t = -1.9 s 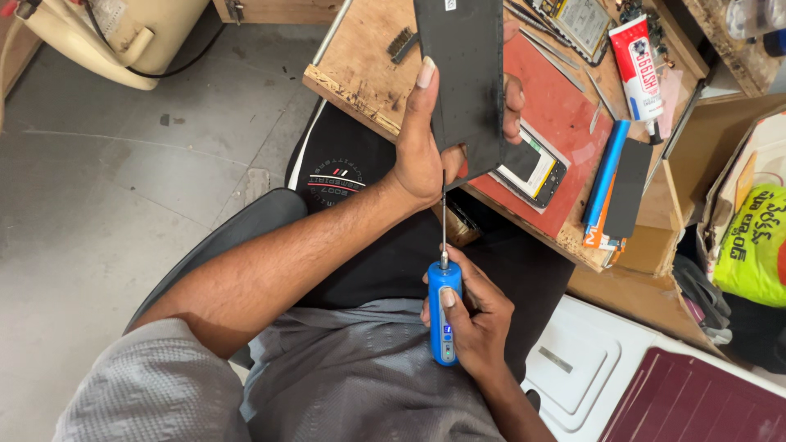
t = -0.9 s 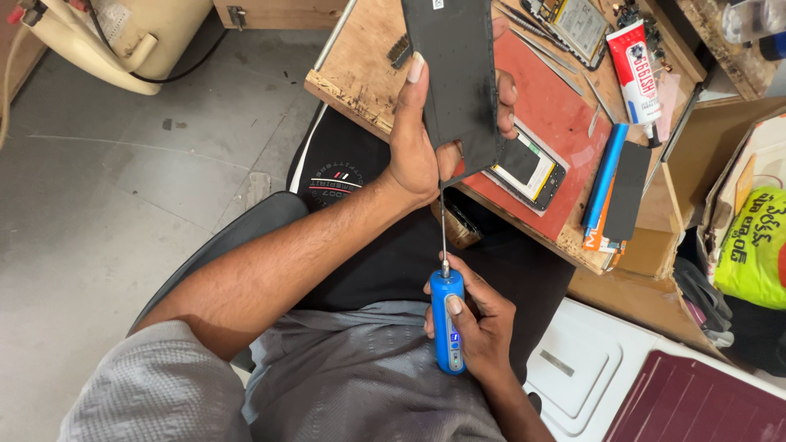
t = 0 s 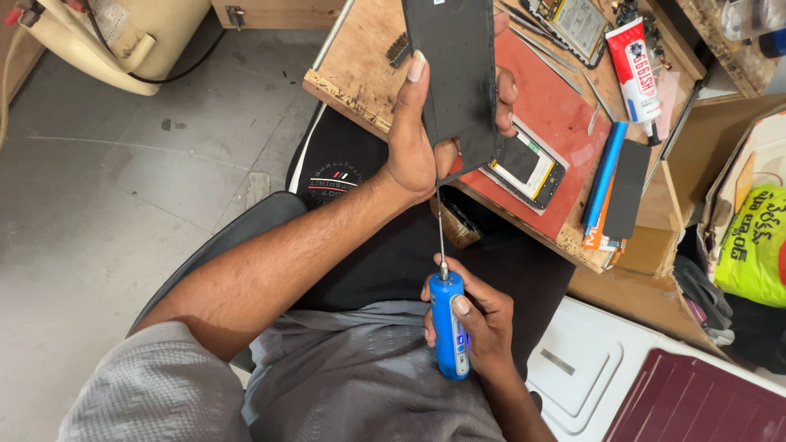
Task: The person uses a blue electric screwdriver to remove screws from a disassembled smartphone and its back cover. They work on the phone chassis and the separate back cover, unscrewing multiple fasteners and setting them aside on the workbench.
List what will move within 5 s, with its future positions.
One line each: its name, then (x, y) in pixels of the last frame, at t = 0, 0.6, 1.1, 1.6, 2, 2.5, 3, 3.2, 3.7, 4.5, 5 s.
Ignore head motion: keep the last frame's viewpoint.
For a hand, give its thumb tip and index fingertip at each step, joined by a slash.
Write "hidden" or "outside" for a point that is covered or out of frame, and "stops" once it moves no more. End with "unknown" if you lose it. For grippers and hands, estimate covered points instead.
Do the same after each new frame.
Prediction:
blue electric screwdriver: (448, 319) (450, 320) (449, 320) (445, 315) (449, 315) (450, 316) (450, 317) (449, 315) (446, 311) (498, 260) (491, 269)
black phone back cover: (456, 80) (459, 80) (460, 81) (450, 80) (451, 80) (463, 84) (466, 85) (466, 88) (473, 91) (452, 87) (467, 95)
left hand: (410, 56)/(496, 28) (414, 55)/(498, 31) (417, 56)/(500, 35) (406, 53)/(492, 36) (406, 53)/(493, 34) (413, 53)/(508, 42) (411, 46)/(513, 45) (412, 49)/(512, 48) (422, 55)/(518, 56) (406, 44)/(501, 34) (455, 47)/(515, 72)
right hand: (456, 296)/(440, 257) (457, 297)/(440, 258) (459, 294)/(437, 256) (453, 290)/(434, 252) (456, 291)/(438, 253) (459, 291)/(436, 254) (461, 288)/(432, 255) (459, 286)/(431, 252) (456, 283)/(431, 245) (494, 255)/(512, 218) (484, 263)/(503, 225)

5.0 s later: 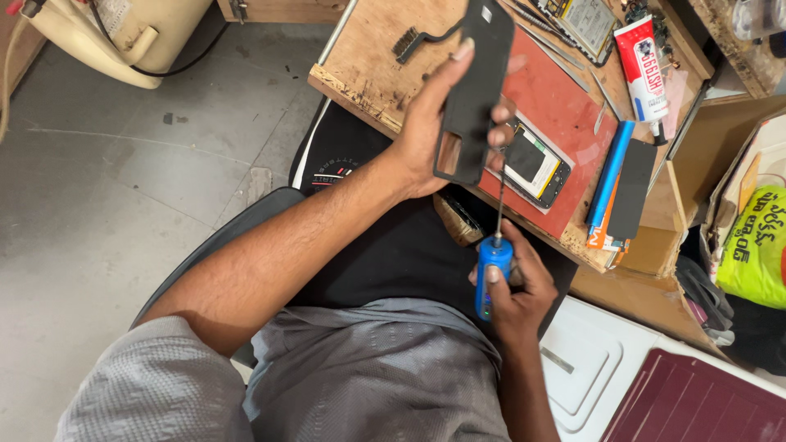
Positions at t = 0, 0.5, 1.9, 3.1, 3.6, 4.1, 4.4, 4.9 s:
blue electric screwdriver: (494, 268) (544, 256) (512, 225) (502, 232) (498, 234) (492, 239) (489, 241) (485, 246)
black phone back cover: (474, 91) (493, 225) (498, 177) (492, 184) stops
left hand: (463, 42)/(522, 69) (534, 173)/(525, 255) (522, 177)/(557, 139) (523, 183)/(561, 139) (525, 190)/(567, 144) (524, 192)/(570, 147) (523, 192)/(569, 152) (527, 186)/(570, 147)
right hand: (487, 262)/(506, 224) (527, 265)/(539, 225) (501, 229)/(532, 189) (492, 235)/(519, 188) (487, 239)/(513, 191) (481, 245)/(505, 195) (479, 247)/(503, 201) (476, 254)/(499, 206)

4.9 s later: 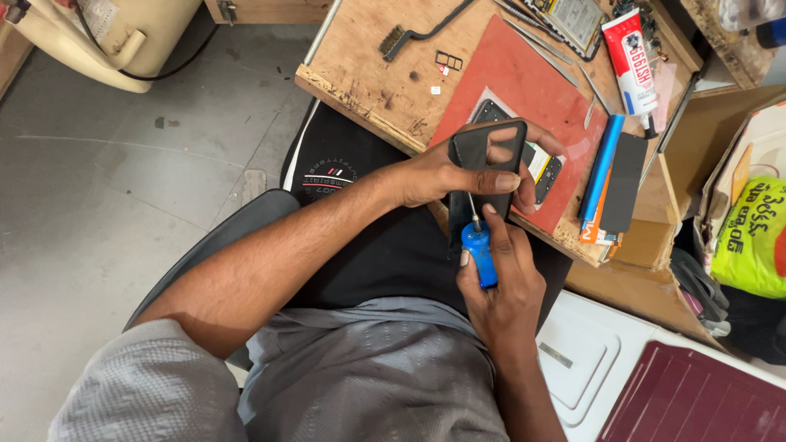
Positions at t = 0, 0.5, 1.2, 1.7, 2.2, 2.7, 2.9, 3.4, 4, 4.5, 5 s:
blue electric screwdriver: (478, 248) (479, 249) (475, 254) (474, 250) (465, 249) (485, 231) (479, 217) (469, 222) stops
black phone back cover: (483, 188) (484, 187) (484, 182) (491, 175) (476, 161) (456, 147) (469, 154) (474, 156) stops
left hand: (515, 188)/(560, 146) (513, 187)/(558, 151) (508, 187)/(559, 143) (474, 111)/(545, 157) (427, 81)/(525, 140) (427, 58)/(488, 108) (437, 63)/(518, 114) (445, 64)/(537, 130) (447, 67)/(541, 134) (445, 64)/(540, 129) (446, 70)/(544, 134)
right hand: (469, 256)/(490, 208) (470, 255)/(491, 207) (466, 260)/(486, 211) (464, 256)/(483, 210) (457, 255)/(471, 209) (476, 232)/(497, 185) (468, 220)/(495, 170) (458, 227)/(478, 179) stops

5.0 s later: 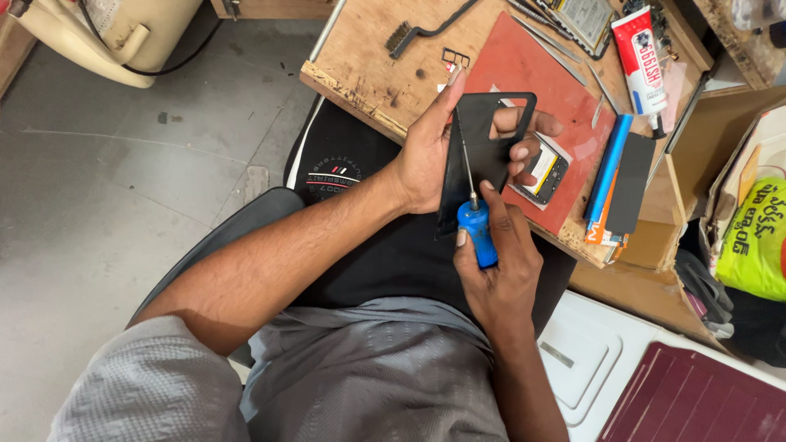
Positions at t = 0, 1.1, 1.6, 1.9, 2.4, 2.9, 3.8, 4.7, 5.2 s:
blue electric screwdriver: (476, 227) (476, 229) (509, 232) (527, 250) (596, 196) (480, 208) (460, 235) stops
black phone back cover: (481, 161) (480, 162) (481, 160) (488, 165) (548, 89) stops
left hand: (452, 68)/(552, 135) (452, 69)/(548, 138) (441, 62)/(545, 114) (444, 70)/(523, 81) (472, 86)/(486, 66) (511, 132)/(526, 167) (512, 172)/(508, 204) stops
right hand: (464, 231)/(488, 182) (465, 234)/(486, 187) (497, 231)/(517, 193) (534, 251)/(521, 212) (584, 208)/(592, 173) (530, 213)/(517, 188) (606, 114)/(608, 118) (612, 93)/(613, 80) (535, 153)/(533, 160)

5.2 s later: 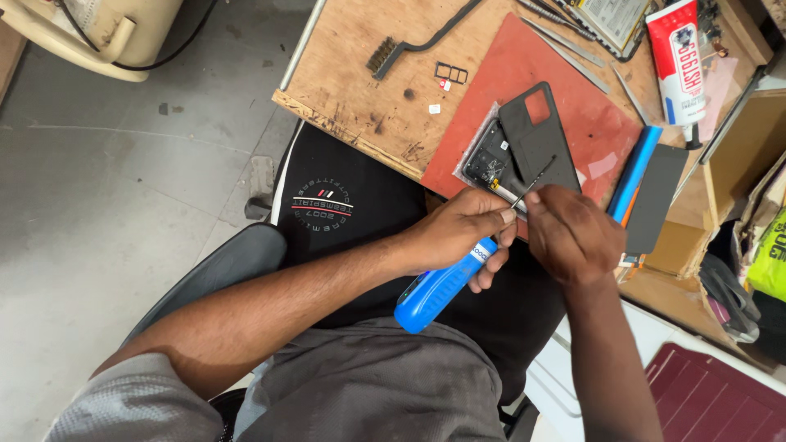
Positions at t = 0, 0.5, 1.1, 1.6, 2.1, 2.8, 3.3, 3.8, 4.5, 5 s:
blue electric screwdriver: (448, 284) (452, 304) (443, 307) (456, 320) (455, 308) (447, 306) (436, 295) (425, 293) (416, 276) (476, 238)
left hand: (512, 212)/(504, 243) (532, 237)/(513, 267) (531, 238)/(530, 260) (536, 246)/(537, 269) (530, 230)/(528, 252) (535, 231)/(536, 263) (524, 238)/(524, 270) (522, 260)/(494, 279) (511, 211)/(495, 244) (516, 189)/(524, 200)
right hand: (538, 190)/(534, 201) (685, 147)/(676, 135) (608, 180)/(607, 193) (570, 229)/(569, 223) (633, 177)/(634, 171) (636, 133)/(630, 123) (542, 243)/(535, 217) (590, 233)/(590, 235) (711, 123)/(698, 106) (452, 250)/(477, 202)

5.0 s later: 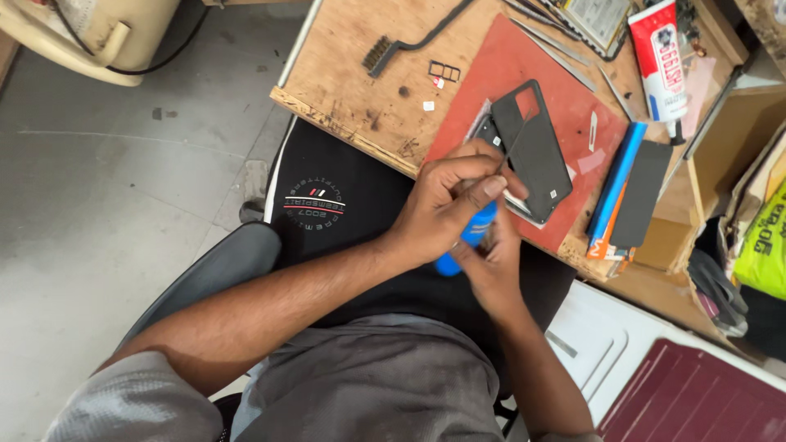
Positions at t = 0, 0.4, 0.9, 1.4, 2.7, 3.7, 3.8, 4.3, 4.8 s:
blue electric screwdriver: (469, 233) (584, 181) (607, 182) (519, 234) (453, 249) (453, 259) (453, 259) (450, 269) (452, 272)
black phone back cover: (532, 150) (531, 153) (563, 156) (454, 166) (446, 167) stops
left hand: (507, 184)/(515, 195) (476, 171)/(501, 144) (493, 174)/(483, 98) (416, 114)/(507, 109) (380, 90)/(496, 168) (389, 91)/(475, 167) (391, 89)/(476, 168) (388, 88)/(474, 160) (385, 85)/(471, 158)
right hand: (446, 246)/(470, 200) (532, 191)/(579, 166) (546, 189)/(583, 185) (498, 237)/(544, 176) (437, 257)/(457, 198) (438, 269)/(456, 209) (436, 269)/(456, 210) (436, 278)/(454, 218) (439, 282)/(455, 224)

